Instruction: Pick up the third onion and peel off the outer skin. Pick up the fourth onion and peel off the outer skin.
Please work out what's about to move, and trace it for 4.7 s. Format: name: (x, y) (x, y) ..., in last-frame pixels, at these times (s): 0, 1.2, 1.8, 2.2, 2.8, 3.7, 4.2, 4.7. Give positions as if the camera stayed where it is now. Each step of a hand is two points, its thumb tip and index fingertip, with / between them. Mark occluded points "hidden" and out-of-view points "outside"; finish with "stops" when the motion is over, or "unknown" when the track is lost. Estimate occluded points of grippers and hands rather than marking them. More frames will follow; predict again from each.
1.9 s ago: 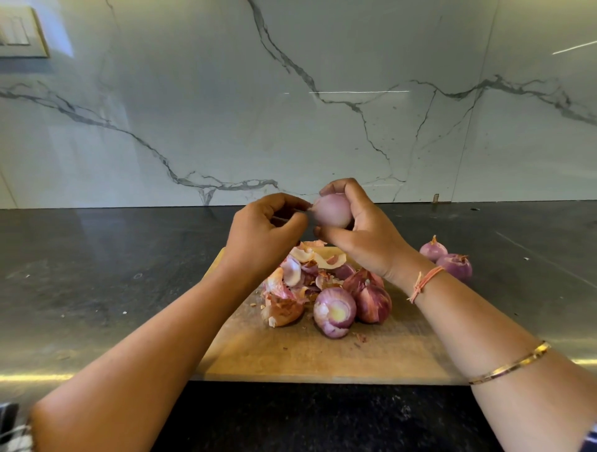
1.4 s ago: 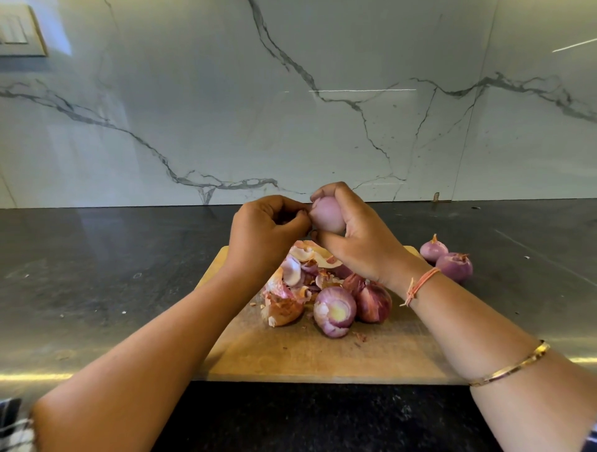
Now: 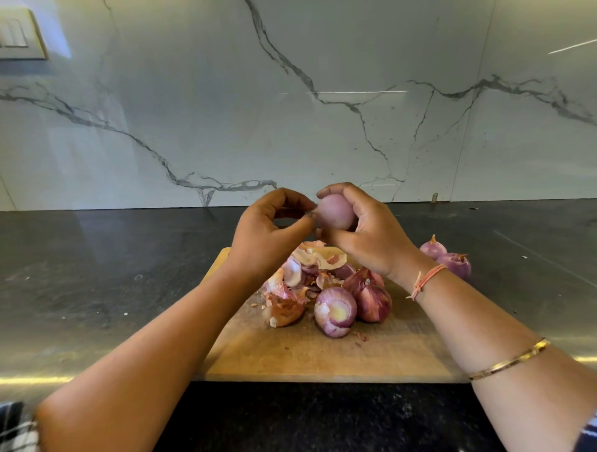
pale purple onion: (335, 212) (330, 218) (347, 211) (376, 193) (493, 250) (484, 257) (479, 261) (479, 261)
left hand: (315, 213)/(316, 206) (304, 219)/(285, 202) (288, 208)/(293, 198) (289, 212)/(288, 199) (275, 224)/(276, 220) (269, 218)/(267, 224) (250, 245)/(257, 234) (249, 247)/(254, 236)
right hand: (312, 231)/(315, 198) (310, 240)/(311, 215) (325, 227)/(335, 199) (358, 192)/(368, 184) (483, 251)/(486, 231) (457, 216)/(434, 205) (355, 253)/(359, 252) (360, 239)/(352, 242)

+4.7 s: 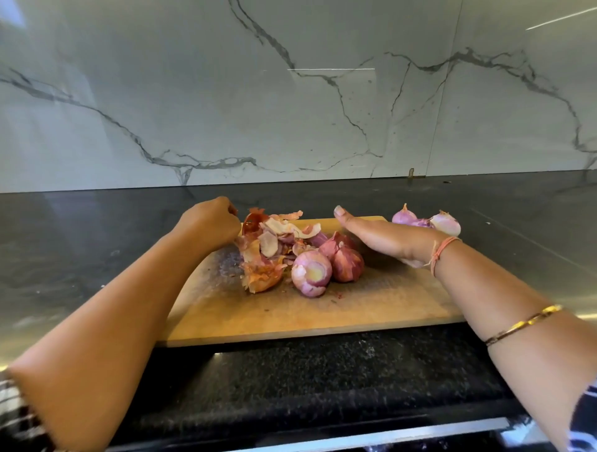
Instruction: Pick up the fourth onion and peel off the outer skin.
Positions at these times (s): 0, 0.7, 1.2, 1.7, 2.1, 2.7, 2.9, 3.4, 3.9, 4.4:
small red onion: (347, 264) (346, 263) (323, 192) (298, 189) (294, 189) (299, 195) (302, 190) (296, 193) (288, 190) (295, 191)
left hand: (226, 219)/(232, 209) (237, 180)/(258, 170) (266, 175)/(272, 157) (281, 183)/(282, 164) (268, 179)/(277, 177) (256, 169)/(261, 173) (292, 185)/(286, 182) (286, 188)/(288, 177) (264, 178)/(271, 182) (251, 175)/(256, 177)
right hand: (333, 206)/(328, 212) (339, 283)/(329, 261) (309, 213)/(313, 183) (290, 211)/(276, 181) (284, 204)/(278, 180) (302, 207)/(280, 187) (300, 204)/(282, 178) (285, 208)/(273, 186) (280, 208)/(265, 165) (293, 191)/(288, 177)

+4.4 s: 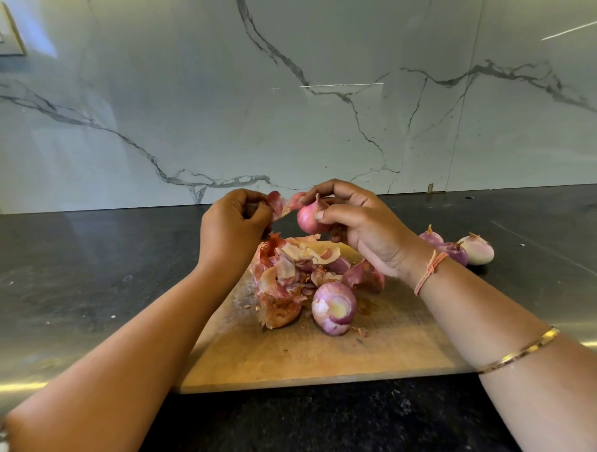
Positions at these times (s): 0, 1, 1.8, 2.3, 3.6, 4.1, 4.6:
left hand: (267, 200)/(272, 201) (299, 210)/(305, 205) (290, 201)/(304, 198) (300, 211)/(311, 202) (295, 206)/(290, 179) (280, 198)/(288, 182) (294, 204)/(301, 199)
right hand: (312, 217)/(306, 204) (301, 220)/(294, 208) (295, 222)/(298, 203) (297, 232)/(299, 185) (293, 225)/(296, 187) (287, 231)/(291, 193) (293, 219)/(303, 195)

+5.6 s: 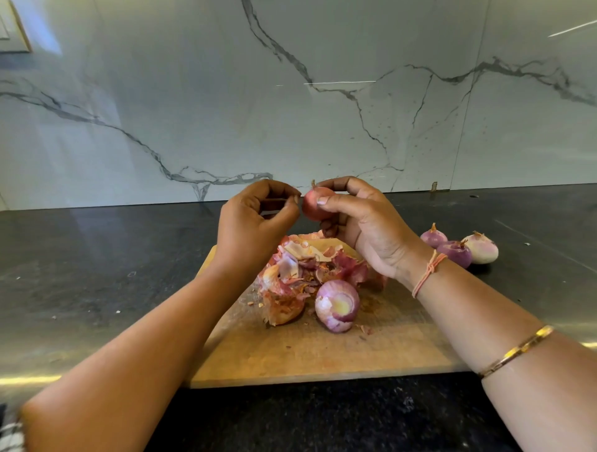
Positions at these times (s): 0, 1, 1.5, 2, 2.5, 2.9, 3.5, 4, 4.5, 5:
left hand: (297, 196)/(302, 188) (297, 198)/(304, 196) (302, 201)/(307, 194) (295, 197)/(300, 193) (279, 191)/(287, 189) (302, 199)/(306, 190) (284, 190)/(290, 184) (305, 205)/(307, 196) (290, 195)/(295, 196) (305, 203)/(308, 191)
right hand: (314, 203)/(315, 191) (306, 210)/(300, 194) (308, 211)/(307, 195) (309, 200)/(308, 190) (320, 194)/(305, 194) (313, 203)/(306, 196) (317, 198)/(305, 208) (314, 202)/(301, 206) (316, 198)/(302, 191) (305, 213)/(301, 192)

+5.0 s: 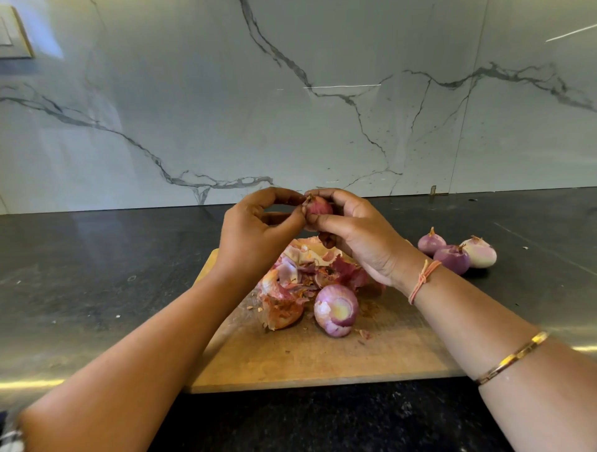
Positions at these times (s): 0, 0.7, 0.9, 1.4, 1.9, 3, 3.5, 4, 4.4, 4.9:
left hand: (304, 207)/(307, 196) (292, 205)/(295, 202) (290, 207)/(294, 205) (292, 205)/(294, 215) (325, 223)/(316, 195) (314, 209)/(301, 198) (298, 205)/(296, 197) (308, 209)/(310, 200) (305, 213)/(308, 204) (298, 204)/(298, 205)
right hand: (304, 218)/(300, 197) (306, 216)/(307, 204) (313, 204)/(303, 194) (334, 197)/(310, 194) (330, 197)/(310, 201) (329, 202)/(304, 192) (317, 210)/(312, 201) (320, 207)/(315, 200) (315, 213)/(299, 199) (312, 213)/(297, 198)

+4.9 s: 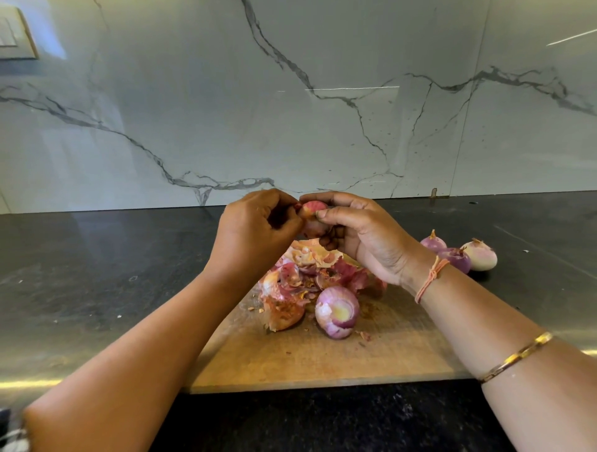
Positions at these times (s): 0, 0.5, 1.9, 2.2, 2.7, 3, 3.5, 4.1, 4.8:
small red onion: (315, 217) (322, 208) (324, 204) (320, 210) (312, 218) (314, 216) (315, 215) (313, 218) (318, 211)
left hand: (299, 206)/(299, 207) (283, 206)/(290, 196) (294, 213)/(302, 202) (301, 210)/(309, 202) (313, 223)/(308, 210) (305, 219)/(308, 215) (304, 213)/(311, 219) (305, 215)/(312, 224) (306, 219)/(307, 202)
right hand: (313, 215)/(298, 200) (331, 207)/(316, 192) (319, 206)/(317, 189) (311, 228)/(306, 194) (313, 236)/(293, 197) (305, 231)/(298, 186) (305, 229)/(298, 193) (306, 232)/(294, 194) (307, 224)/(304, 189)

